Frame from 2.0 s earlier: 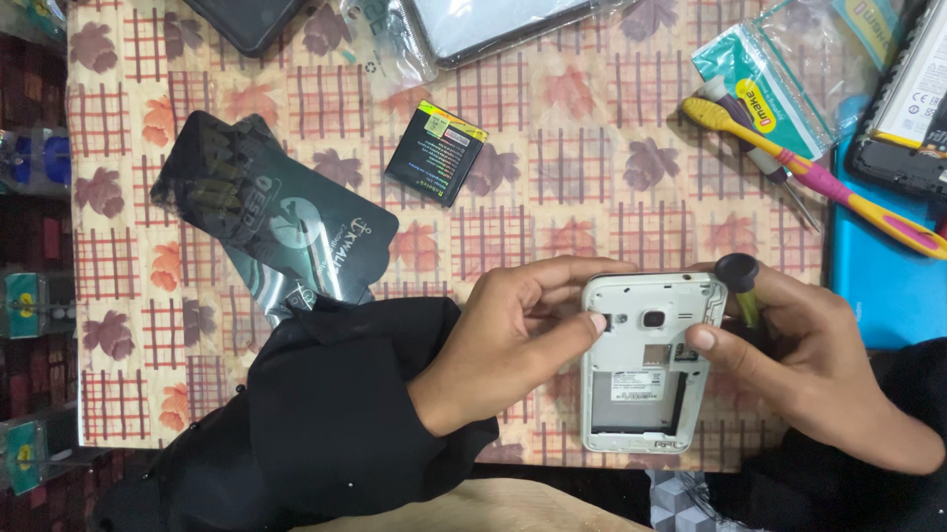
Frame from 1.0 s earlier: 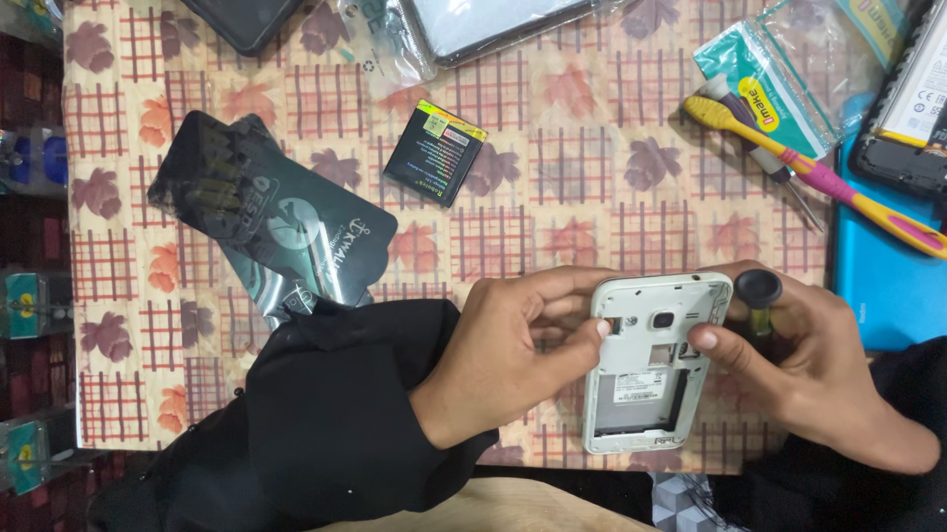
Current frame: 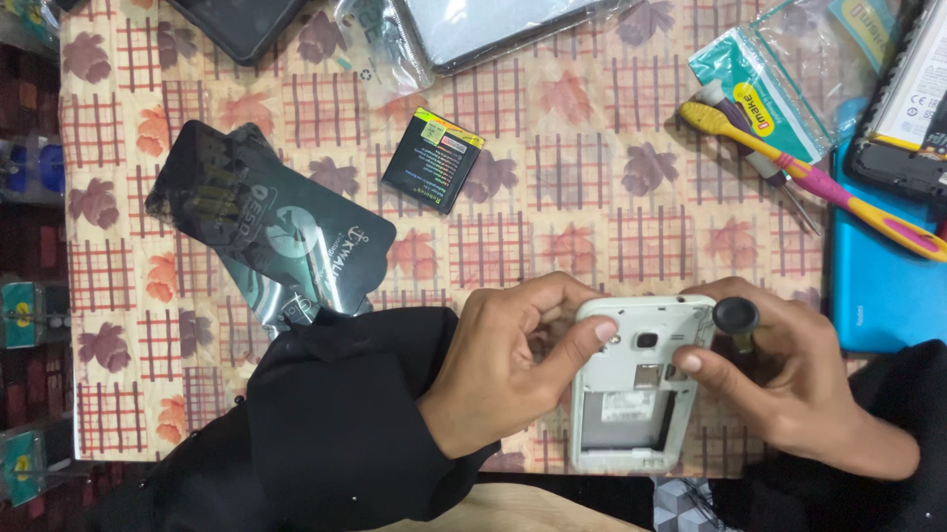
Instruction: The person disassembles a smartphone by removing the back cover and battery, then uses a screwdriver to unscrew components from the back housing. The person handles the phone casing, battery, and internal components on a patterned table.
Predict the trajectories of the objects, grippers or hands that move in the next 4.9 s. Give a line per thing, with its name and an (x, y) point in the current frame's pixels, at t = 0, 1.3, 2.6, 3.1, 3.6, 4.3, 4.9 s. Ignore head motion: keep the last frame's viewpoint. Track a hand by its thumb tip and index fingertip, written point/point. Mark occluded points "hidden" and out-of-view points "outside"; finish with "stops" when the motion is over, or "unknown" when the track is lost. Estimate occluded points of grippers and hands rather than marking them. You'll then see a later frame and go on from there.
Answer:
white smartphone without back cover: (638, 384) (644, 394) (634, 408) (643, 362) (666, 313) (646, 278) (630, 238)
green and black screwdriver: (738, 332) (756, 386) (737, 426) (757, 324) (788, 272) (715, 334) (703, 312)
left hand: (609, 331)/(608, 327) (602, 366)/(588, 361) (594, 374)/(584, 375) (615, 350)/(621, 316) (616, 397)/(587, 372) (609, 374)/(602, 332) (620, 350)/(605, 296)
right hand: (683, 360)/(680, 315) (690, 394)/(707, 346) (688, 433)/(708, 364) (694, 338)/(703, 303) (727, 291)/(730, 263) (657, 349)/(694, 334) (673, 352)/(676, 296)

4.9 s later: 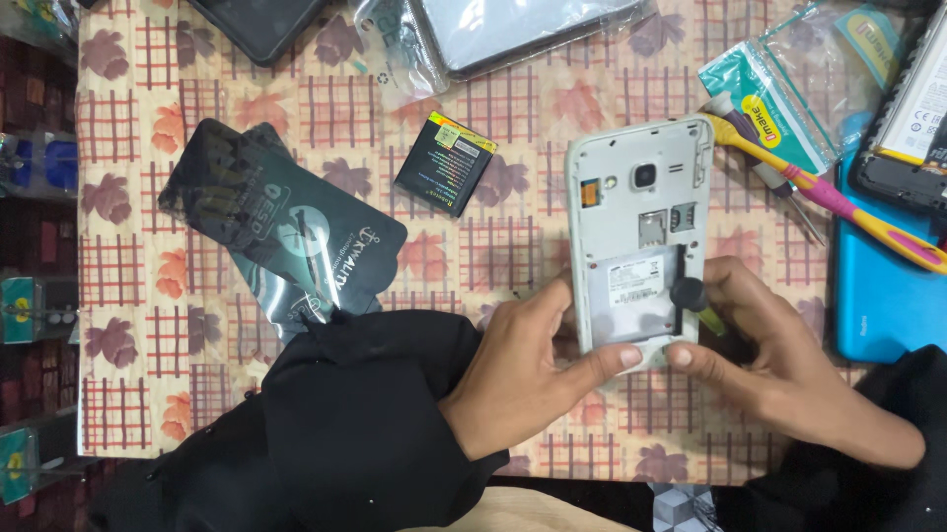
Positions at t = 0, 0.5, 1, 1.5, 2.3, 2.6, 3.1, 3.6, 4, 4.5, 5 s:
white smartphone without back cover: (639, 244) (651, 284) (633, 266) (639, 269) (630, 320) (628, 323) (620, 327) stops
green and black screwdriver: (709, 318) (764, 264) (732, 261) (732, 269) (732, 287) (715, 292) (703, 288) (835, 278) (810, 276) (798, 274) (786, 279)
left hand: (631, 353)/(615, 300) (622, 342)/(586, 332) (556, 265)/(547, 214) (552, 232)/(552, 181) (579, 276)/(574, 257) (590, 272)/(584, 202) (498, 271)/(506, 269) (499, 276)/(511, 271) (505, 279)/(505, 276) (505, 270)/(511, 262) (514, 269)/(523, 259)
right hand: (679, 356)/(681, 302) (705, 308)/(711, 226) (683, 298)/(693, 220) (684, 301)/(690, 282) (695, 320)/(693, 292) (679, 323)/(688, 246) (671, 318)/(691, 218) (789, 282)/(816, 273) (755, 289)/(776, 262) (742, 294)/(764, 248) (737, 301)/(865, 231)

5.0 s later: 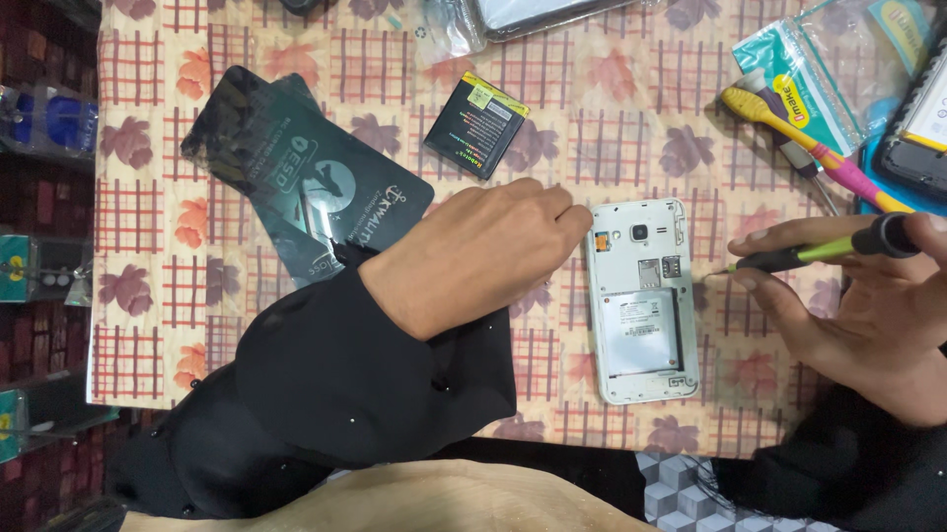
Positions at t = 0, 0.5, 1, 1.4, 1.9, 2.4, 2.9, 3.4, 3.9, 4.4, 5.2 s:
green and black screwdriver: (811, 253) (801, 257) (797, 244) (864, 305) (827, 376) (821, 394) (807, 420) (835, 395) (834, 308) (817, 324) (810, 332)
left hand: (539, 236)/(548, 225) (529, 238)/(541, 231) (579, 255)/(571, 243) (655, 336)/(683, 278) (660, 352)/(711, 293) (656, 346)/(709, 288) (659, 347)/(714, 292) (660, 359)/(715, 274) (605, 233)/(627, 146) (599, 238)/(614, 148) (565, 234)/(570, 180)
right hand: (754, 278)/(902, 198) (756, 293)/(821, 212) (744, 273)/(828, 210) (781, 302)/(855, 255) (791, 401)/(792, 355) (785, 405)/(751, 370) (791, 404)/(739, 389) (794, 410)/(782, 375) (776, 300)/(801, 277) (767, 329)/(783, 299) (780, 355)/(781, 322)

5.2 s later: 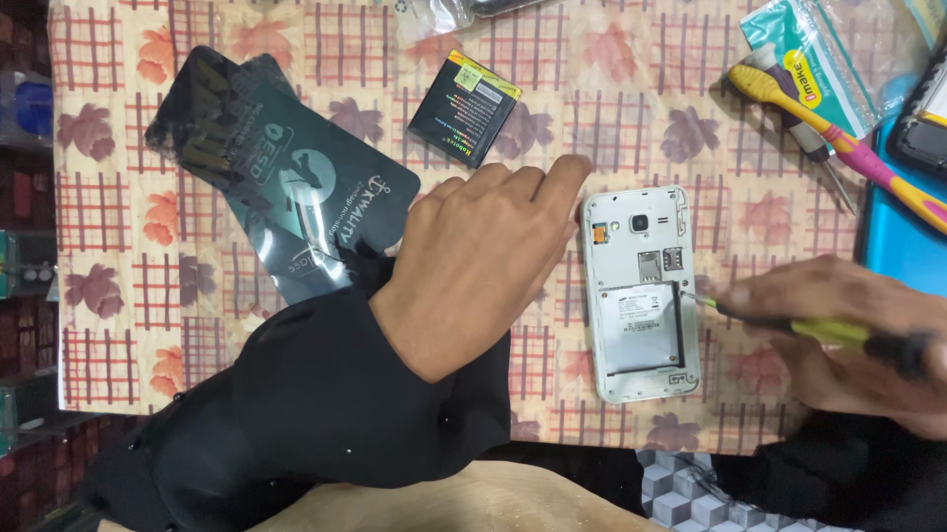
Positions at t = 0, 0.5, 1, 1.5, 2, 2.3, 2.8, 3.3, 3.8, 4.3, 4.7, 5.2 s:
green and black screwdriver: (811, 327) (820, 305) (821, 333) (815, 315) (812, 313) (819, 323) (851, 326) (841, 372) (840, 377) (834, 393) (855, 268) (811, 238)
left hand: (558, 228)/(564, 170) (515, 240)/(536, 207) (515, 250)/(538, 219) (527, 243)/(527, 246) (579, 257)/(581, 232) (601, 247)/(599, 226) (612, 302)/(629, 277) (657, 335)/(636, 319) (651, 337)/(641, 320) (668, 352)/(683, 307) (575, 252)/(577, 223) (517, 276)/(526, 268)
right hand: (779, 350)/(781, 317) (759, 330)/(764, 282) (786, 339)/(748, 300) (770, 327)/(767, 293) (732, 328)/(777, 300) (746, 352)/(735, 306) (786, 331)/(783, 297) (778, 401)/(777, 369) (778, 397)/(787, 350) (796, 420)/(806, 374) (795, 277)/outside (745, 239)/outside

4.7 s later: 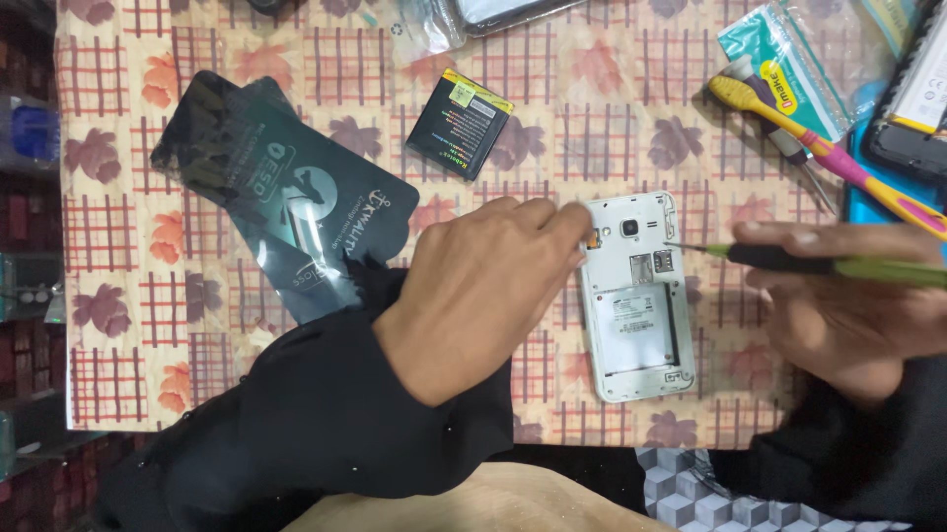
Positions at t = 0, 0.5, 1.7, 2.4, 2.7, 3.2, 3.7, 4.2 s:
green and black screwdriver: (836, 266) (793, 238) (767, 225) (743, 234) (748, 246) (756, 215) (745, 232) (846, 237)
left hand: (569, 258)/(570, 230) (514, 283)/(523, 275) (516, 282)/(529, 269) (503, 286)/(527, 269) (512, 279)/(527, 272) (500, 272)/(520, 266) (513, 268)/(516, 263) (627, 303)/(614, 279)
right hand: (781, 277)/outside (732, 241)/(936, 244) (720, 249)/(862, 214) (697, 248)/(805, 176) (689, 249)/(819, 213) (706, 249)/(840, 232) (670, 250)/(822, 211) (741, 245)/(897, 192)

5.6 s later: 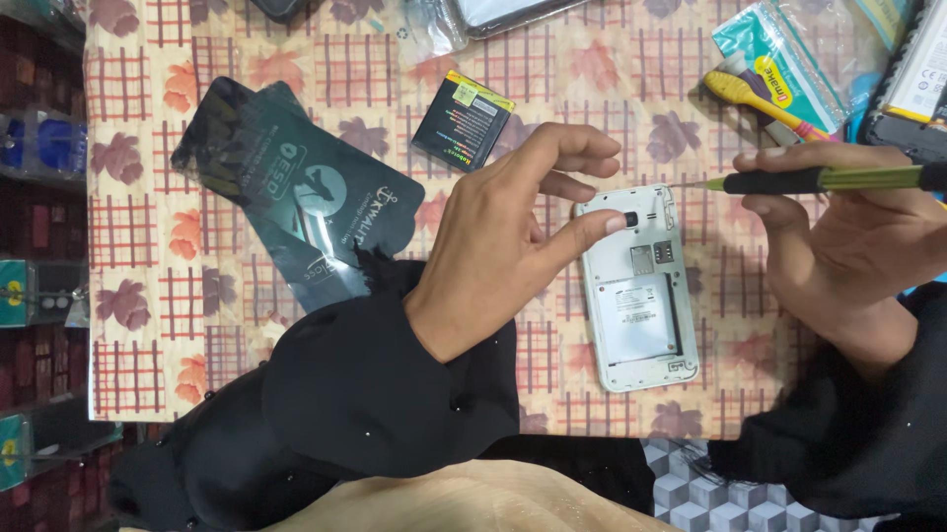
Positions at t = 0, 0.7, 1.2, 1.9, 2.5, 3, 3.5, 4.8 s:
green and black screwdriver: (826, 179) (800, 181) (768, 180) (757, 167) (773, 150) (773, 151) (765, 174) (843, 232)
left hand: (618, 228)/(603, 156) (621, 227)/(606, 145) (533, 243)/(543, 221) (504, 251)/(514, 251) (579, 260)/(579, 231) (595, 241)/(587, 214) (597, 238)/(589, 210) (608, 254)/(601, 222)
right hand: (759, 187)/(908, 170) (730, 196)/(843, 149) (711, 194)/(857, 129) (697, 199)/(819, 131) (701, 182)/(839, 105) (714, 182)/(847, 107) (699, 199)/(864, 133) (756, 240)/(890, 189)

